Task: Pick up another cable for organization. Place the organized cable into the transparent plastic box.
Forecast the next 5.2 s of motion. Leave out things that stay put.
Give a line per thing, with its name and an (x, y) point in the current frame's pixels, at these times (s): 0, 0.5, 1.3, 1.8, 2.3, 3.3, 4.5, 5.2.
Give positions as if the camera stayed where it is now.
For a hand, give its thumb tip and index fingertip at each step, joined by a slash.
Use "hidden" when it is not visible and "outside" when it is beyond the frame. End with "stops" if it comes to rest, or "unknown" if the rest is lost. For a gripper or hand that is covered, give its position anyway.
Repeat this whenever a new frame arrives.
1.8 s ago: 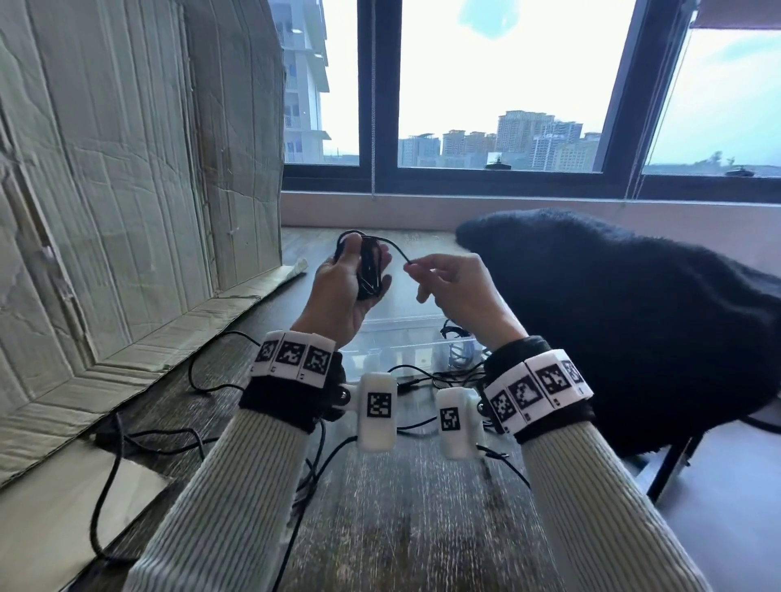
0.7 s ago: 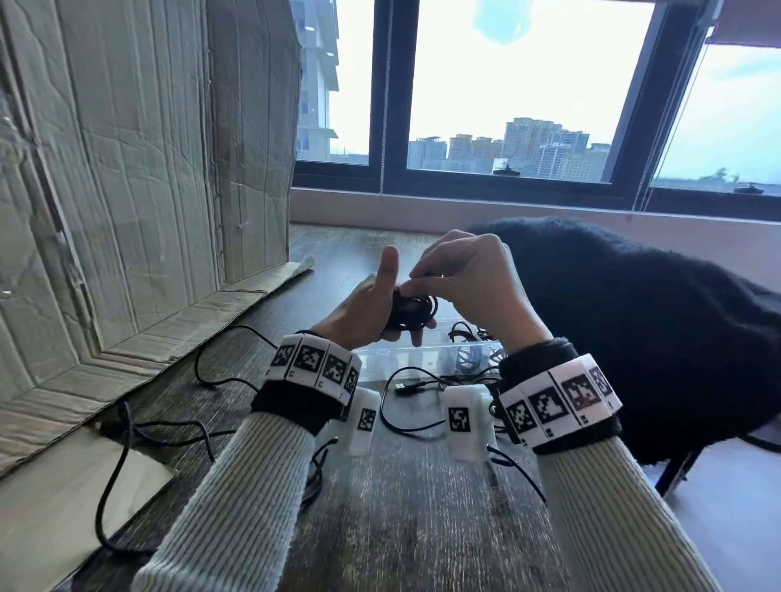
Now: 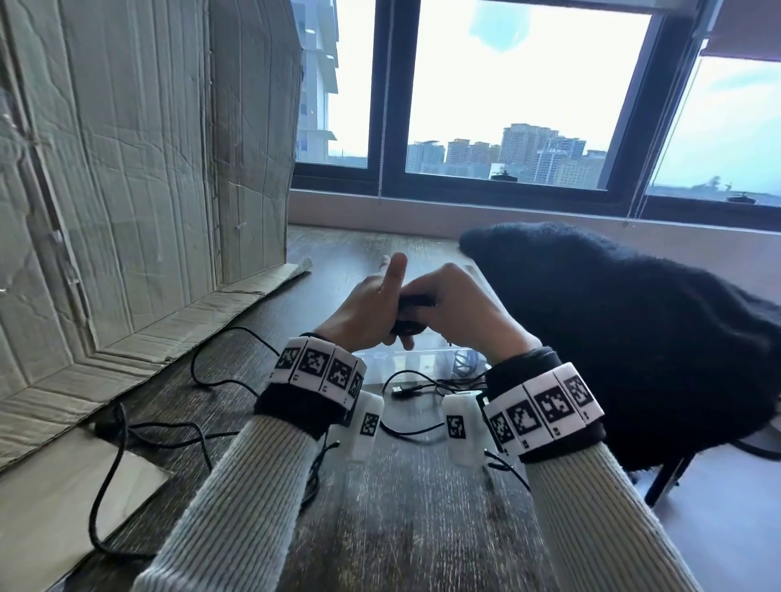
black cable: (410, 315) (402, 311) (427, 305) (435, 319) (414, 331) (414, 342) hidden (423, 346)
left hand: (401, 254)/(417, 304) (396, 256)/(387, 297) (417, 288)/(426, 276) (412, 315)/(404, 294) (324, 344)/(304, 364) (406, 316)/(389, 321) (426, 332)/(421, 334) (407, 329)/(408, 322)
right hand: (399, 309)/(388, 320) (400, 302)/(397, 309) (430, 285)/(427, 299) (443, 311)/(446, 324) (439, 315)/(437, 320) (428, 349)/(441, 341) (434, 338)/(450, 331) (428, 340)/(433, 335)

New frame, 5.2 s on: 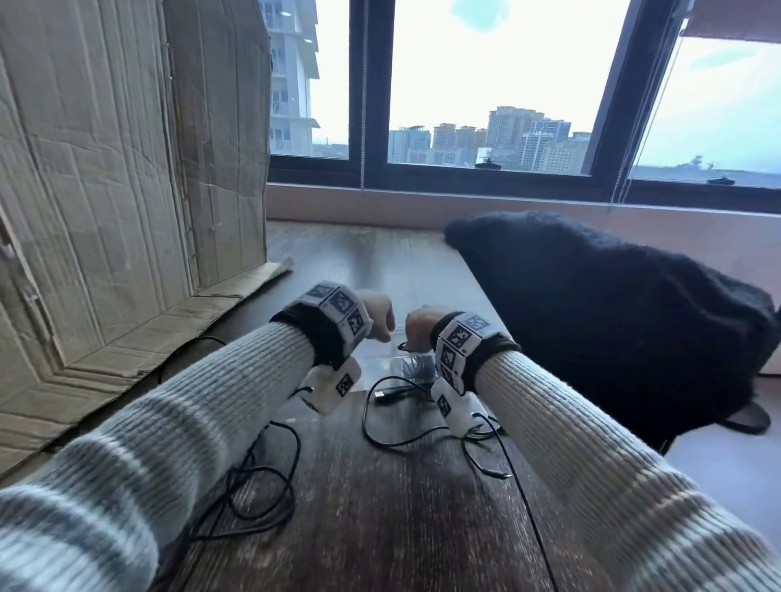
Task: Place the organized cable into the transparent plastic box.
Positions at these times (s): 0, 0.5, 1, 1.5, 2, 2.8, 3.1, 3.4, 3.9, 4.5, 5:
black cable: (405, 348) (408, 366) (409, 395) stops
black cable: (423, 417) (423, 417) (442, 405) (421, 424) (449, 379) (426, 430) (456, 433) (457, 395) (467, 370) (459, 394) (406, 417)
left hand: (388, 332)/(389, 324) (343, 338)/(342, 333) (330, 401)/(337, 389) (379, 459)/(366, 399) (394, 417)/(405, 412) (197, 369)/(214, 375) (370, 382)/(309, 295) (408, 317)/(425, 333) (332, 313)/(323, 352) (281, 329)/(303, 332) (311, 307)/(331, 333)
right hand: (410, 341)/(416, 335) (414, 343)/(414, 336) (440, 370)/(445, 373) (414, 421)/(407, 426) (490, 330)/(466, 332) (625, 280)/(594, 295) (487, 280)/(449, 289) (507, 210)/(466, 217) (705, 212)/(667, 182) (653, 213)/(669, 219) (436, 332)/(426, 313)

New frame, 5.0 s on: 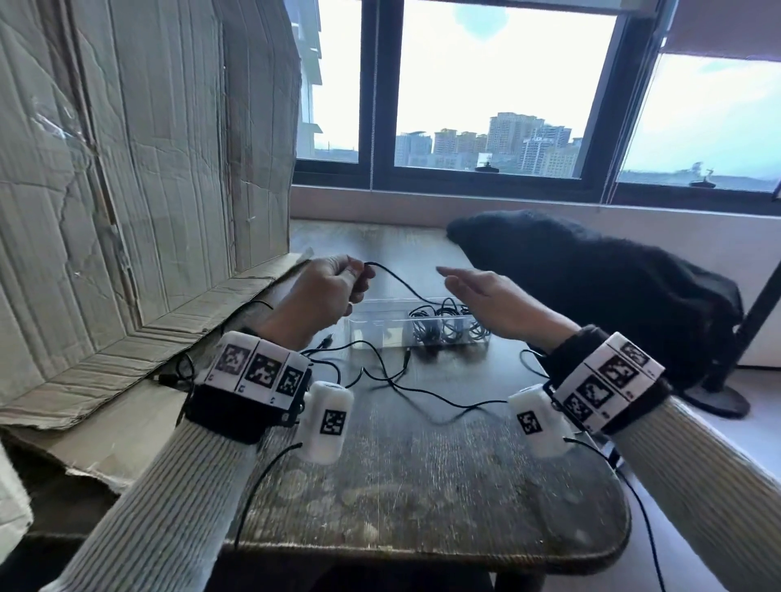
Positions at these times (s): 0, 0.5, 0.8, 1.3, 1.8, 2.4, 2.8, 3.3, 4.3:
black cable: (421, 348) (398, 315) (396, 327) (416, 306) (388, 289) (408, 341) (419, 320) (383, 292) (412, 296)
left hand: (357, 261)/(372, 277) (356, 257)/(366, 254) (351, 258)/(366, 264) (420, 304)/(432, 323) (351, 257)/(371, 261) (410, 303)/(418, 333) (440, 327)/(430, 342) (366, 254)/(387, 264) (428, 294)/(429, 311)
right hand: (443, 279)/(436, 271) (401, 308)/(398, 330) (419, 317)/(416, 328) (423, 291)/(441, 288) (421, 307)/(413, 327) (418, 332)/(421, 350) (433, 302)/(452, 320) (434, 301)/(424, 315) (452, 283)/(455, 295)

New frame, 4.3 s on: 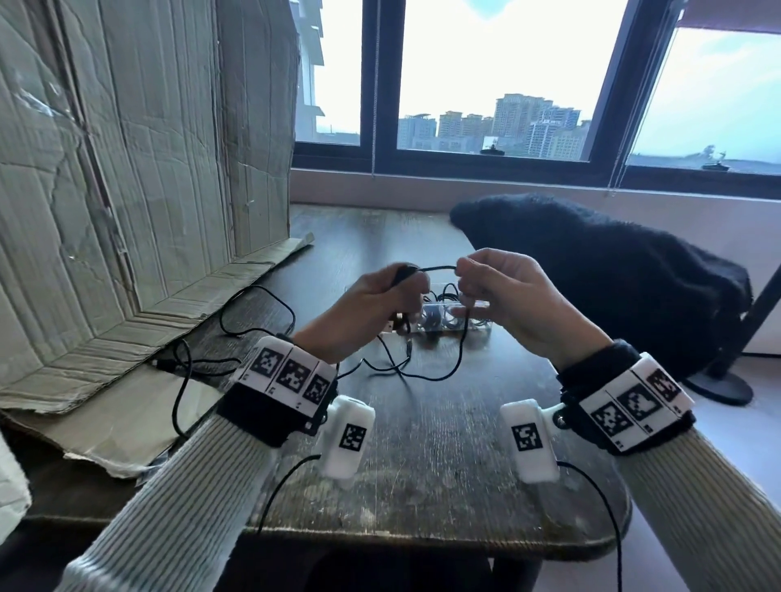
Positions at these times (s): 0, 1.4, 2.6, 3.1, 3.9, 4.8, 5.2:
black cable: (411, 281) (399, 284) (391, 300) (345, 281) (374, 297) (396, 329) (370, 300)
left hand: (427, 278)/(428, 296) (410, 273)/(416, 300) (412, 301)/(410, 326) (328, 231)/(351, 252) (361, 251)/(390, 293) (428, 318)/(428, 339) (366, 264)/(387, 276)
right hand: (452, 267)/(455, 279) (448, 272)/(455, 285) (412, 284)/(423, 290) (407, 322)/(398, 342) (412, 355)/(393, 359) (429, 309)/(429, 310) (438, 292)/(442, 308)

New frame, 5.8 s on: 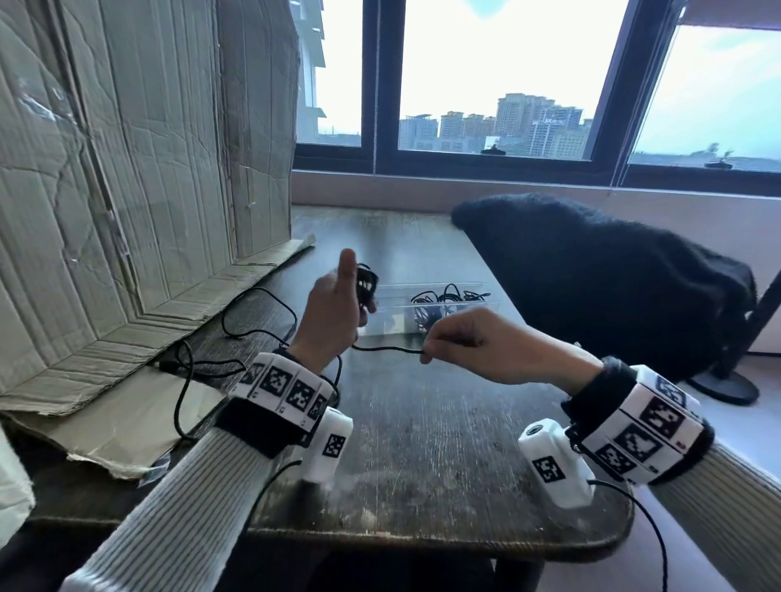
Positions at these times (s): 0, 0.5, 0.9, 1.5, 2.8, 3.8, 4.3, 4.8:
black cable: (365, 289) (419, 318) (422, 312) (412, 308) (416, 297) (421, 264) (423, 247) (421, 238)
left hand: (348, 249)/(376, 291) (416, 273)/(429, 336) (407, 267)/(391, 233) (402, 260)/(395, 243) (385, 300)/(394, 303) (399, 267)/(410, 277) (411, 250)/(420, 261) (408, 245)/(415, 247)
right hand: (425, 347)/(423, 362) (419, 297)/(426, 290) (426, 296)/(421, 304) (413, 287)/(398, 303) (424, 315)/(432, 329) (439, 287)/(429, 280) (436, 261)/(427, 267) (419, 264)/(421, 248)

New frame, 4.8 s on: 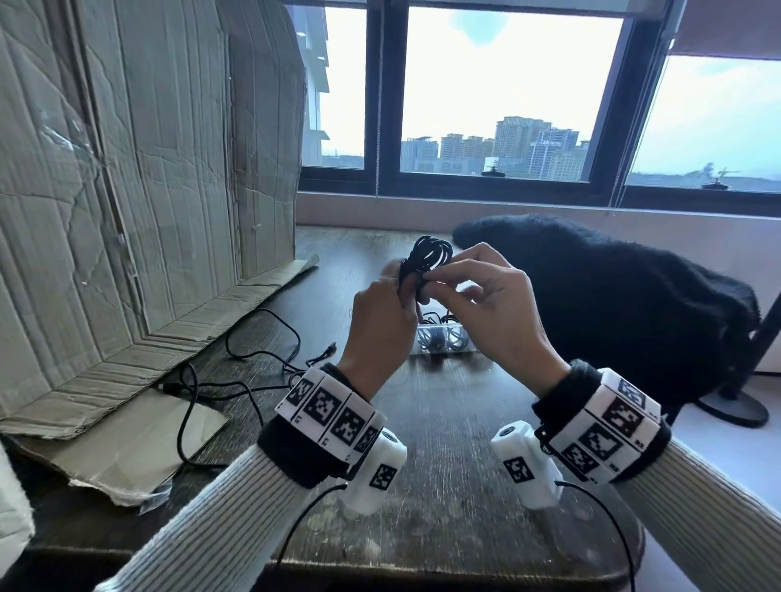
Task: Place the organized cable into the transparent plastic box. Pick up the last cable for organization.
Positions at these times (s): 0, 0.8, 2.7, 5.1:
black cable: (425, 264) (420, 281) hidden (401, 350)
black cable: (246, 381) (246, 381) (275, 392) (419, 370)
left hand: (412, 270)/(419, 272) (402, 297)/(404, 282) (254, 377)/(218, 373) (246, 254)/(220, 295)
right hand: (423, 290)/(425, 274) (422, 277)/(421, 252) (395, 333)/(386, 324) (678, 294)/(676, 297)

